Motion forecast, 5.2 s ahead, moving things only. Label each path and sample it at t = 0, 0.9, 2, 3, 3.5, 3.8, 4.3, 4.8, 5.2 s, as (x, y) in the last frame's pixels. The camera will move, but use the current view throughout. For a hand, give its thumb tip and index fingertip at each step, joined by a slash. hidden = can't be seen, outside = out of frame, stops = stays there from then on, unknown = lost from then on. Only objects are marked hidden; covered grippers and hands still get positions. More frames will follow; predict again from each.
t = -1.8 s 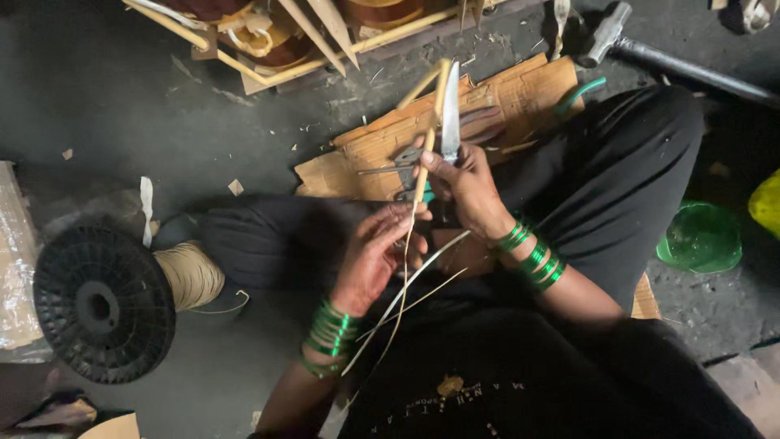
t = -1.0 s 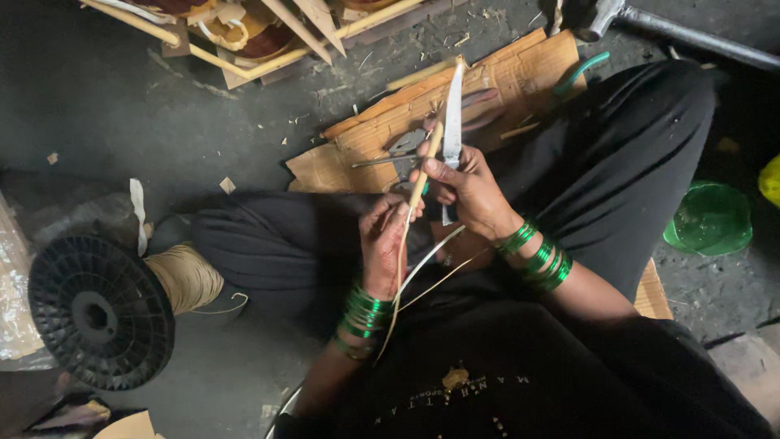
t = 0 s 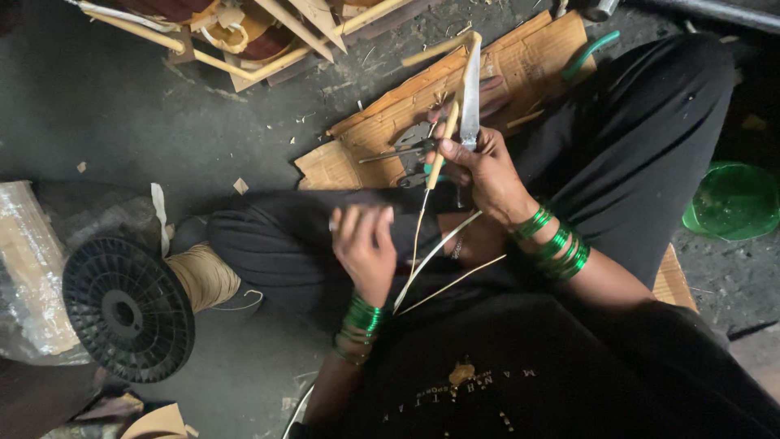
steel knife: (469, 119) (495, 99) (461, 116) stops
wire with bent yellow sleeve: (445, 140) (465, 115) (315, 218) (379, 119) (370, 121) (359, 127) (400, 146) (382, 108) (297, 214)
brown square spacer with hole: hidden hidden hidden hidden hidden (221, 51) (401, 136) (357, 166) (328, 185)
left hand: (394, 212)/(390, 212) (424, 184)/(443, 203) (263, 195)/(248, 171) (391, 177)/(389, 153) (383, 180)/(384, 160) (379, 176)/(382, 162) (415, 164)/(428, 143) (425, 128)/(396, 97) (286, 244)/(282, 208)
right hand: (441, 143)/(436, 133) (465, 126)/(458, 115) outside unknown

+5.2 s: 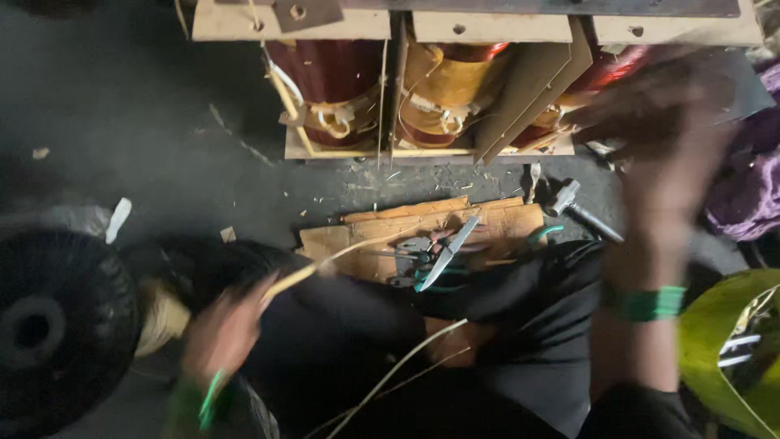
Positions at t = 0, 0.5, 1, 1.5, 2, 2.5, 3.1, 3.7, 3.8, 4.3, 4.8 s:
wire with bent yellow sleeve: (283, 284) (251, 354) (258, 331) (262, 309) (303, 281) (430, 127) (440, 129) (436, 124) (441, 123) (457, 123) (457, 127)
brown square spacer with hole: (324, 267) (283, 324) (283, 306) (289, 274) (329, 242) (371, 175) (431, 78) (431, 78) (431, 78) hidden hidden
left hand: (257, 311)/(271, 273) (233, 374)/(230, 345) (248, 365)/(245, 342) (256, 347)/(249, 326) (292, 310)/(289, 287) (433, 149)/(439, 145) (416, 110)/(428, 99) (347, 157)/(349, 149) (356, 157)/(355, 146) (373, 157)/(361, 138) (371, 156)/(365, 145)
right hand: (616, 104)/(607, 93) (422, 142)/(426, 129) (440, 87)/(440, 55) (455, 54)/(455, 53) unknown

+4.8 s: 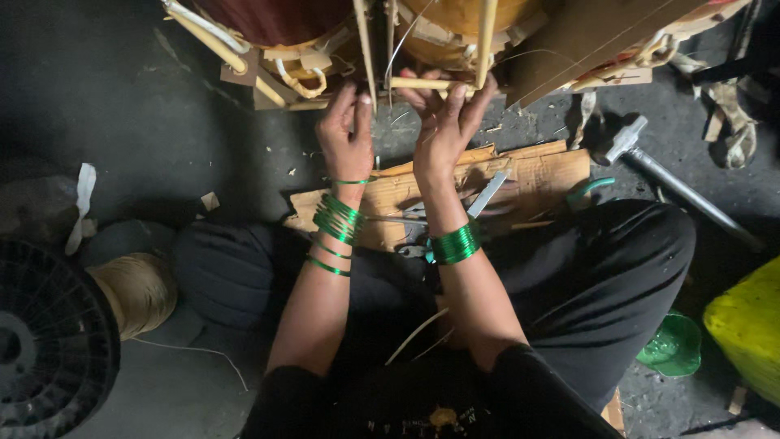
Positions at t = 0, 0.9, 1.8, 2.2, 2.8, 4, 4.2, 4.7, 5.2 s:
wire with bent yellow sleeve: (485, 49) (478, 60) (483, 60) (487, 56) (484, 47) (456, 11) (458, 7) (465, 8) (463, 4)
left hand: (366, 95)/(357, 78) (371, 105)/(367, 102) (378, 104)/(367, 93) (385, 103)/(374, 92) (390, 100)/(371, 78) (354, 73)/(349, 63) (354, 74)/(348, 67) (348, 81)/(346, 69) (361, 65)/(355, 68)
right hand: (463, 83)/(477, 59) (458, 86)/(445, 74) (452, 83)/(440, 74) (455, 76)/(442, 72) (446, 75)/(437, 65) (430, 49)/(415, 42) stops

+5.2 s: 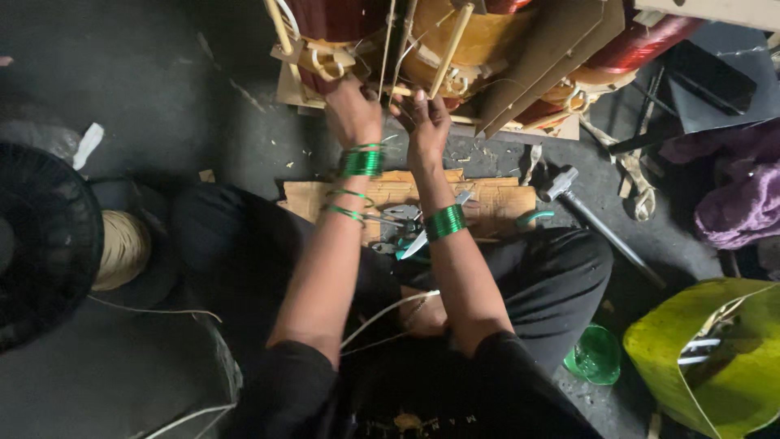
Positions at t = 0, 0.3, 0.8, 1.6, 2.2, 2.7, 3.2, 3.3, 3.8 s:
steel knife: (420, 239) (420, 239) (420, 239) (420, 239) (420, 239) (423, 240) (488, 174) (489, 167) (479, 123)
brown square spacer with hole: hidden hidden hidden hidden (420, 71) hidden hidden hidden (414, 100)
left hand: (367, 87)/(361, 89) (422, 106)/(413, 79) (443, 69)/(433, 27) (459, 48)/(450, 28) (437, 114)/(423, 71) unknown
right hand: (421, 77)/(411, 76) (435, 113)/(433, 98) (486, 32)/(497, 15) (499, 57)/(476, 30) (437, 106)/(433, 91) (444, 237)/(433, 209) (476, 208)/(481, 190) (485, 177)/(490, 178) (477, 132)/(472, 131)

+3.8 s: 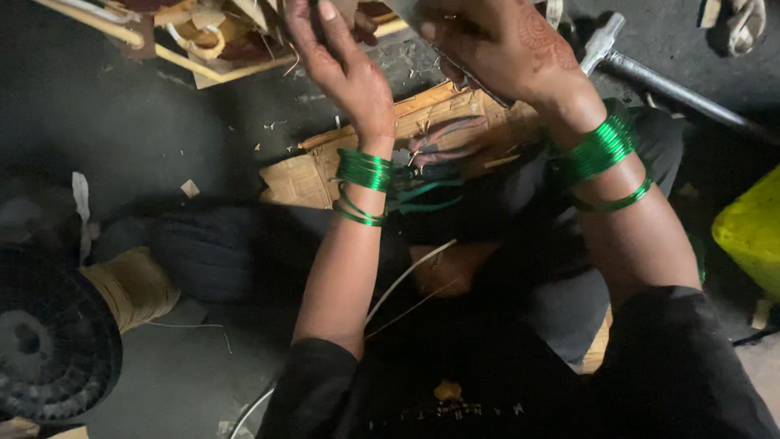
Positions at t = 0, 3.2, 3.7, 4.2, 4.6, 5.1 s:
steel knife: (420, 27) (505, 80) (457, 114) (454, 92) hidden hidden
brown square spacer with hole: (341, 12) hidden hidden hidden (359, 15) (357, 20)
right hand: (433, 32)/(428, 30) (484, 39)/(476, 30) (466, 116)/(463, 100) (469, 92)/(471, 59) (355, 31)/outside (372, 38)/outside

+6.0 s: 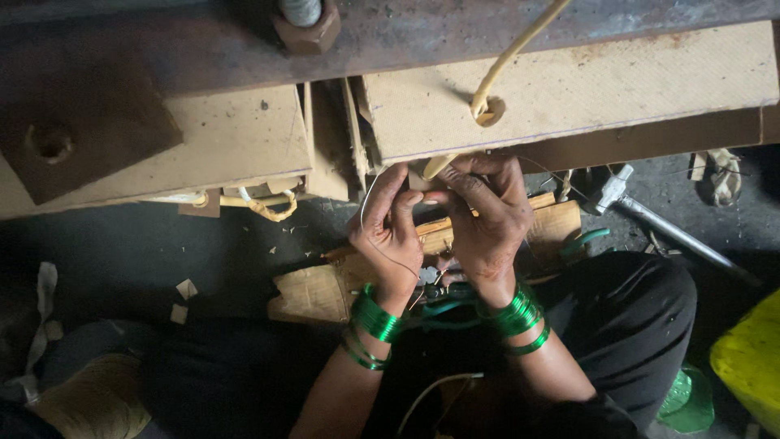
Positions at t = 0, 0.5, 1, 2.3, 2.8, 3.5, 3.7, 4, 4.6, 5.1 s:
wire with bent yellow sleeve: (439, 163) (451, 133) (432, 116) (452, 99) (461, 121) (453, 106) (444, 98) (444, 98) hidden hidden
thin white-sleeved lead wire: (366, 201) (366, 201) (366, 201) (366, 201) (366, 201) (366, 201) (366, 201) (366, 201) (331, 234) (312, 253)
left hand: (402, 189)/(401, 165) (405, 175)/(405, 148) (423, 143)/(420, 94) (418, 171)/(414, 147) (416, 179)/(417, 159) (411, 175)/(414, 148) (393, 210)/(395, 186) (313, 194)/(310, 174) (306, 195)/(347, 205) (322, 236)/(325, 225)
right hand: (434, 190)/(442, 165) (437, 181)/(444, 154) (433, 168)/(430, 146) (442, 169)/(449, 145) (443, 179)/(453, 156) (440, 171)/(450, 147) (454, 191)/(464, 171) (440, 204)/(438, 186) (386, 245)/(381, 229) (500, 258)/(499, 249)

